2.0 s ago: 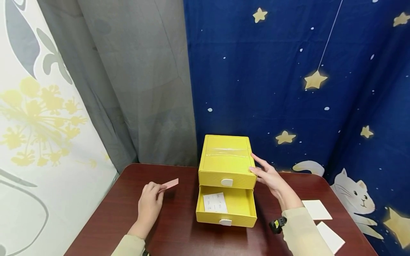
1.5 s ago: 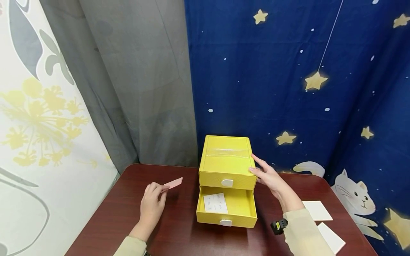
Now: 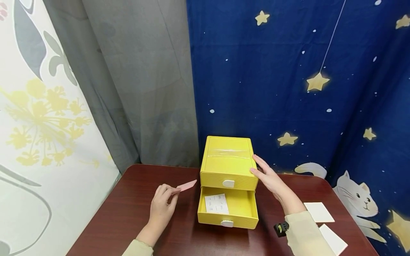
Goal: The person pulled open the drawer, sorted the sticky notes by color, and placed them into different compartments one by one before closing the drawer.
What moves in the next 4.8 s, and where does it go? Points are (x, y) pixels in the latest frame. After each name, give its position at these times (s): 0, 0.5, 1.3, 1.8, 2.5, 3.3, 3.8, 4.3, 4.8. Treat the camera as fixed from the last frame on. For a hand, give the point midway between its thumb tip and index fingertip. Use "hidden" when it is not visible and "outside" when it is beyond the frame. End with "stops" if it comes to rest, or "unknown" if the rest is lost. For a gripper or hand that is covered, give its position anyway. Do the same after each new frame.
pink sticky note pad: (188, 186) (188, 186) (188, 185) (188, 185) (189, 187) (203, 197) (210, 198) (215, 196) (218, 196)
left hand: (175, 192) (176, 193) (176, 192) (177, 191) (178, 196) (192, 204) (199, 203) (203, 200) (208, 200)

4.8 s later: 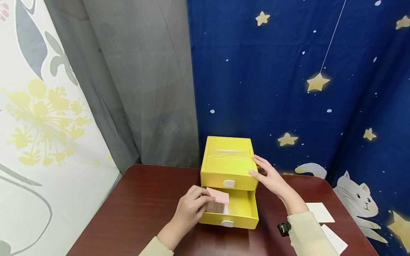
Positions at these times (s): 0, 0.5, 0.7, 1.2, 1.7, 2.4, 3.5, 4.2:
pink sticky note pad: (218, 196) (222, 198) (223, 199) (225, 203) (224, 204) (224, 204) (222, 207) (221, 206)
left hand: (208, 200) (212, 201) (214, 202) (215, 203) (213, 203) (214, 204) (216, 207) (212, 214)

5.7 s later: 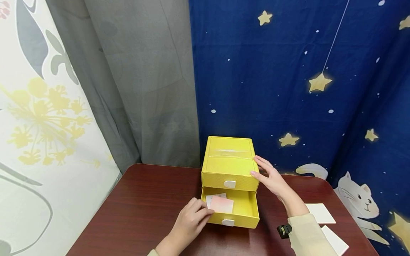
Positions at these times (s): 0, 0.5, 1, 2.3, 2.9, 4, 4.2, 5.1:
yellow drawer with white handle: (229, 210) (229, 208) (229, 206) (229, 204) (229, 203) (229, 200) stops
left hand: (210, 215) (210, 211) (210, 208) (210, 207) (210, 202) (211, 198) (211, 197) (211, 194)

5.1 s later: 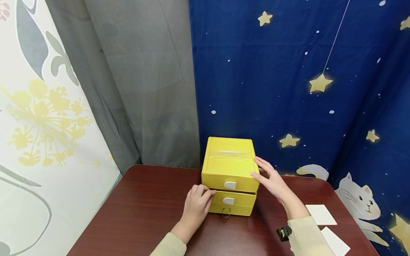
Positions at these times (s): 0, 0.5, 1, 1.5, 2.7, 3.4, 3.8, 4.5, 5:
left hand: (211, 194) (211, 194) (210, 193) (209, 195) (211, 182) (208, 156) (212, 160) (210, 161) unknown
right hand: (250, 166) (249, 166) (250, 166) (249, 166) (250, 166) (250, 167) (250, 167) (253, 178) (234, 210)

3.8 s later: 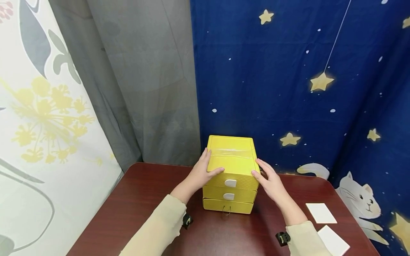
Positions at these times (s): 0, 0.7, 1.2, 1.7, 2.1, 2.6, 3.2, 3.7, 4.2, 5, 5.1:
right hand: (251, 166) (254, 177) (234, 208) (223, 218) (225, 217) (224, 216) (222, 217) (221, 221) (221, 224) (219, 232) (219, 233)

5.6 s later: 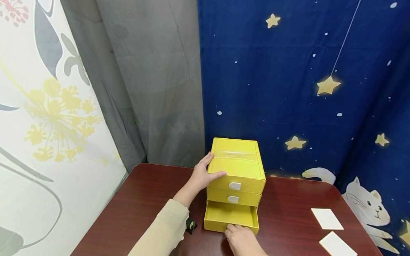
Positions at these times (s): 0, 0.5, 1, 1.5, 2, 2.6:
right hand: (224, 239) (225, 242) (226, 245) (225, 248) stops

